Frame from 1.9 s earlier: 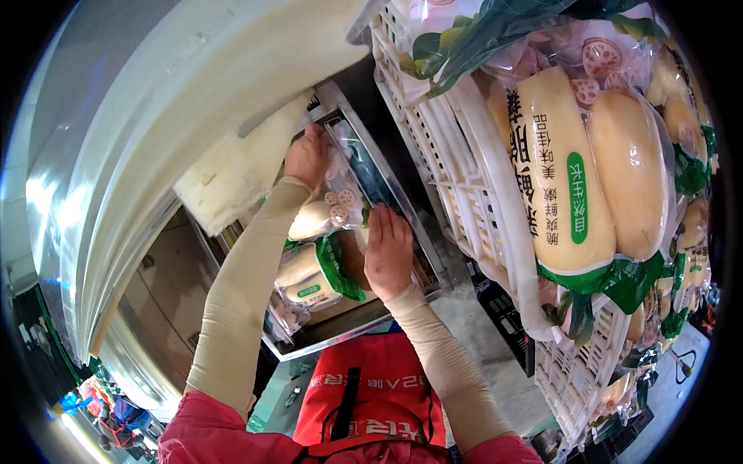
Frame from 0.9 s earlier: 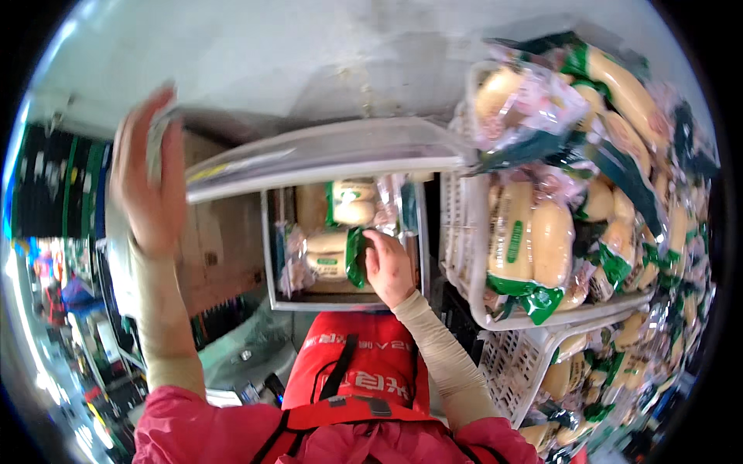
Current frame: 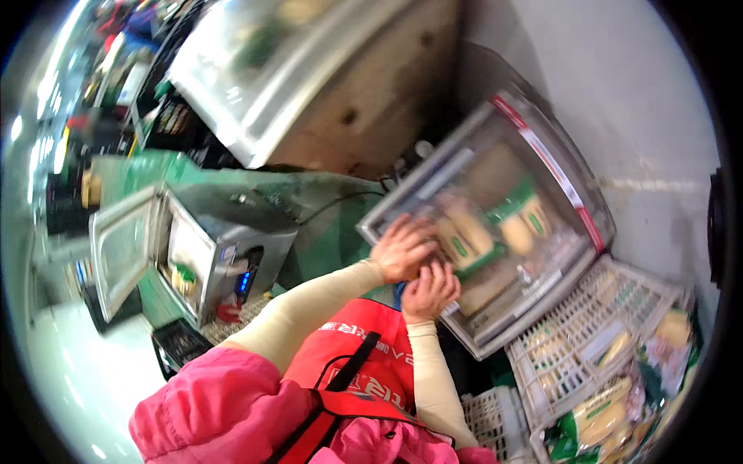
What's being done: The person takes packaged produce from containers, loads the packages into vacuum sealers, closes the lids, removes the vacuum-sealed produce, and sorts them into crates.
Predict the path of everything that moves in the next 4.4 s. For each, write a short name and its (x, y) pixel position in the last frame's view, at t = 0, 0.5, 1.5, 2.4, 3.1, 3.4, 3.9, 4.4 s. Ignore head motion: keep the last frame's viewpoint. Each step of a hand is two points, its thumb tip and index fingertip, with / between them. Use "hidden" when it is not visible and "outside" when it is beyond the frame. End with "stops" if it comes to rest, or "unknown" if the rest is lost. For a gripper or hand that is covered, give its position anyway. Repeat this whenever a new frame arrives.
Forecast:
clear sealer lid with yellow sticker: (488, 226) (503, 214) hidden hidden hidden hidden (461, 428) (461, 428)
bag of lotus root: hidden hidden (216, 400) (212, 396) (177, 415) (163, 443) (194, 448) outside
bag of lotus root: (182, 278) (182, 278) (182, 278) (182, 278) (199, 278) (189, 292) (186, 358) outside
left hand: (423, 262)/(435, 245) (375, 284)/(375, 271) (222, 405)/(220, 405) (220, 392)/(216, 391) (173, 440)/(177, 441) outside (203, 461)/(209, 463) outside
right hand: (423, 278)/(428, 267) (460, 254)/(464, 243) (400, 248)/(403, 244) (207, 295)/(209, 290) (196, 270)/(196, 262) (187, 279)/(192, 274) (184, 338)/(188, 338) outside

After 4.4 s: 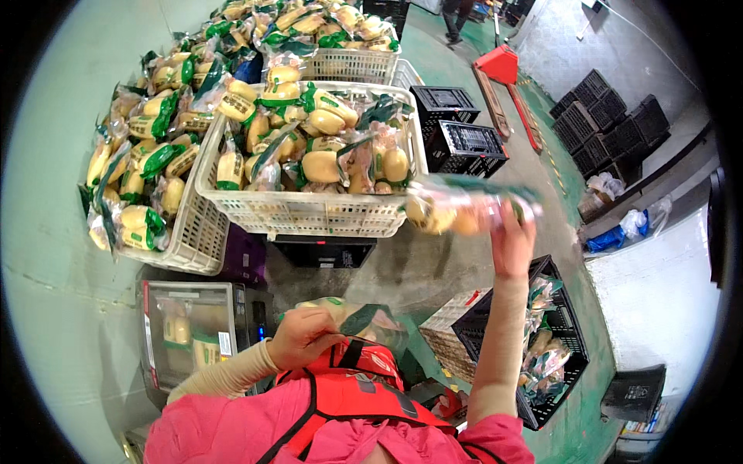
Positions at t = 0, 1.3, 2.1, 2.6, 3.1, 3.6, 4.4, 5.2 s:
bag of lotus root: (354, 322) (461, 349) outside (444, 454) (434, 458) (437, 461) (446, 458) (456, 459)
left hand: (343, 341)/(336, 338) (463, 348)/(455, 342) (479, 446)/(476, 443) (469, 439)/(467, 437) (453, 441)/(448, 444) (459, 441)/(454, 444) (461, 437)/(454, 440) outside
right hand: (503, 211)/(502, 201) (464, 369)/(474, 352) outside outside outside outside (475, 461)/(484, 457) outside

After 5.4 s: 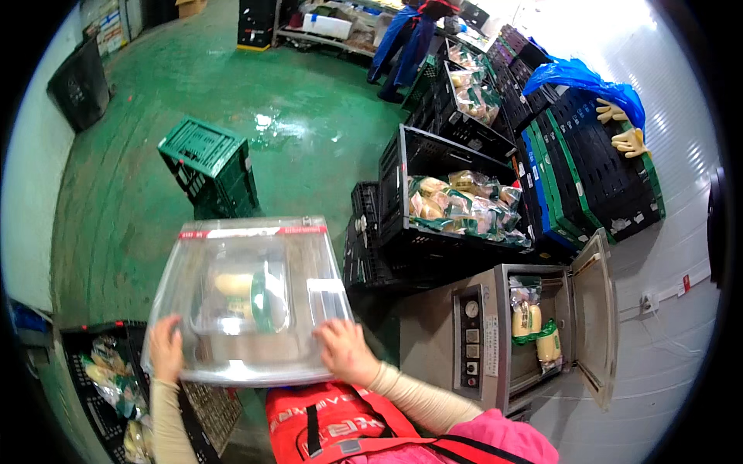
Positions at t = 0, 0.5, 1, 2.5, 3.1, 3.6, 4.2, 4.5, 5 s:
clear sealer lid with red stripe: (250, 302) (262, 302) (262, 298) (267, 293) (265, 298) (278, 301) (277, 298) (278, 293) (404, 270)
bag of lotus root: (526, 311) (526, 311) (526, 311) (523, 303) (510, 314) (515, 311) (520, 362) stops
left hand: (176, 334)/(175, 318) (213, 363)/(208, 351) (273, 359)/(268, 352) (286, 369)/(274, 369) (280, 375)/(271, 377) (286, 372)/(275, 374) (274, 364)/(263, 364) (278, 366)/(268, 366) (469, 202)/(472, 195)
right hand: (328, 347)/(320, 332) (322, 362)/(321, 357) (316, 354)/(317, 348) (526, 311)/(527, 305) (521, 275)/(523, 272) (527, 294)/(527, 295) (538, 372)/(536, 376) (535, 377)/(538, 379) (540, 373)/(539, 373)

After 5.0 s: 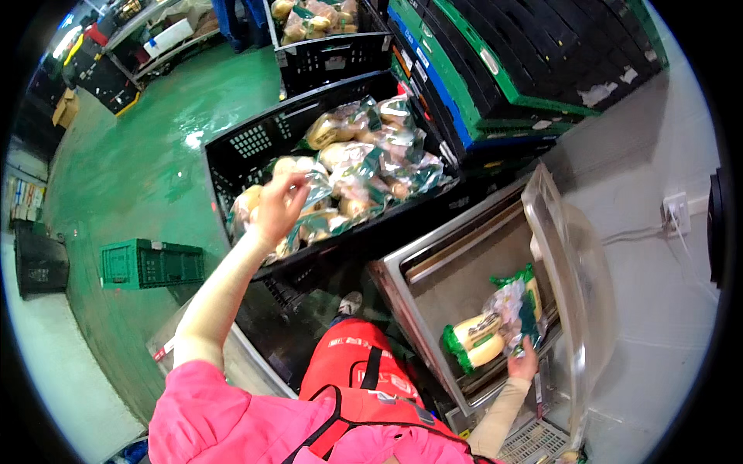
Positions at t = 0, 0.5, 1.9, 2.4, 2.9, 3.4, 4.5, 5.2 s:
bag of lotus root: (490, 328) (480, 343) (463, 332) (487, 363) outside outside hidden hidden
bag of lotus root: (342, 123) (337, 123) (335, 144) (391, 182) (480, 262) (527, 268) (481, 289) (467, 308)
left hand: (308, 195)/(307, 183) (356, 107)/(354, 108) (327, 115)/(329, 118) (350, 107)/(367, 116) (503, 214)/(501, 199) (544, 238)/(540, 221) (501, 261)/(496, 265) (460, 292)/(466, 283)
right hand: (527, 336)/(527, 334) (518, 346)/(522, 346) (514, 336)/(526, 330) (521, 387)/(534, 379) outside outside (504, 458)/(509, 453) (492, 334)/(496, 329)

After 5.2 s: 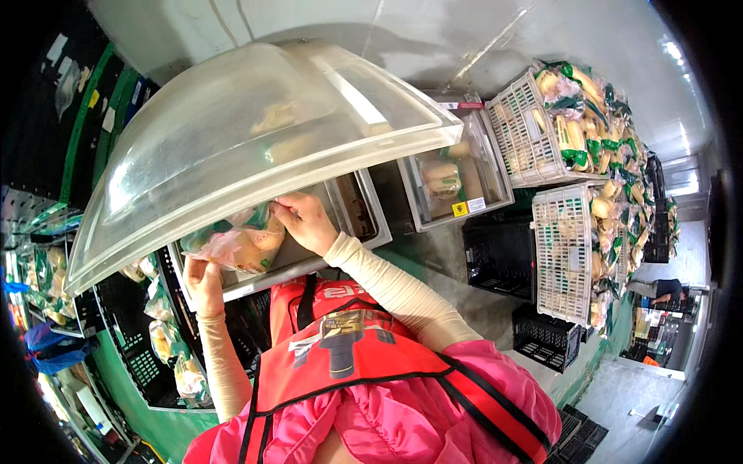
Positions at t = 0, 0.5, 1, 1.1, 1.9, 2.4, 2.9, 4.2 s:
bag of lotus root: (290, 142) (290, 142) (289, 167) (288, 172) (287, 216) (294, 225) stops
bag of lotus root: (238, 240) (248, 243) (275, 222) (274, 219) (220, 240) (234, 188) (263, 138) (240, 138)
left hand: (212, 255)/(211, 241) (192, 261)/(196, 252) (232, 255)/(238, 247) (229, 254)/(237, 246) (190, 256)/(194, 243) (171, 233)/(175, 221) (223, 182)/(229, 172) (199, 191)/(203, 181)
right hand: (273, 212)/(271, 204) (282, 202)/(275, 195) (285, 164)/(279, 150) (274, 157)/(268, 144) (270, 178)/(263, 174) (266, 126)/(261, 121) (241, 88)/(239, 86) (194, 115)/(201, 109)

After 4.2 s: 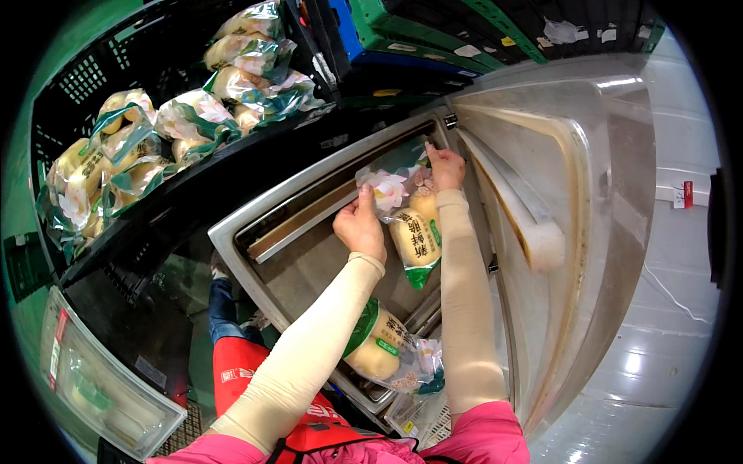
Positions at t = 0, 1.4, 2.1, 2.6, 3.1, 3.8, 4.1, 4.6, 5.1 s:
bag of lotus root: (389, 350) (399, 370) (425, 390) (405, 373) (407, 365) (352, 337) (350, 334) (347, 332) (365, 344)
left hand: (365, 186)/(373, 186) (383, 305)/(383, 283) (396, 337)/(403, 316) (375, 316)/(373, 319) (363, 247)/(371, 248) (378, 263)/(380, 257) (377, 258)/(380, 252) (381, 258)/(385, 253) (394, 271)/(400, 265)
right hand: (429, 147)/(433, 154) (423, 318)/(431, 306) (428, 349)/(445, 333) (428, 361)/(465, 345) (418, 392)/(419, 399) (368, 369)/(370, 370) (370, 370)/(376, 371) (354, 369)/(362, 365) (359, 392)/(372, 380)

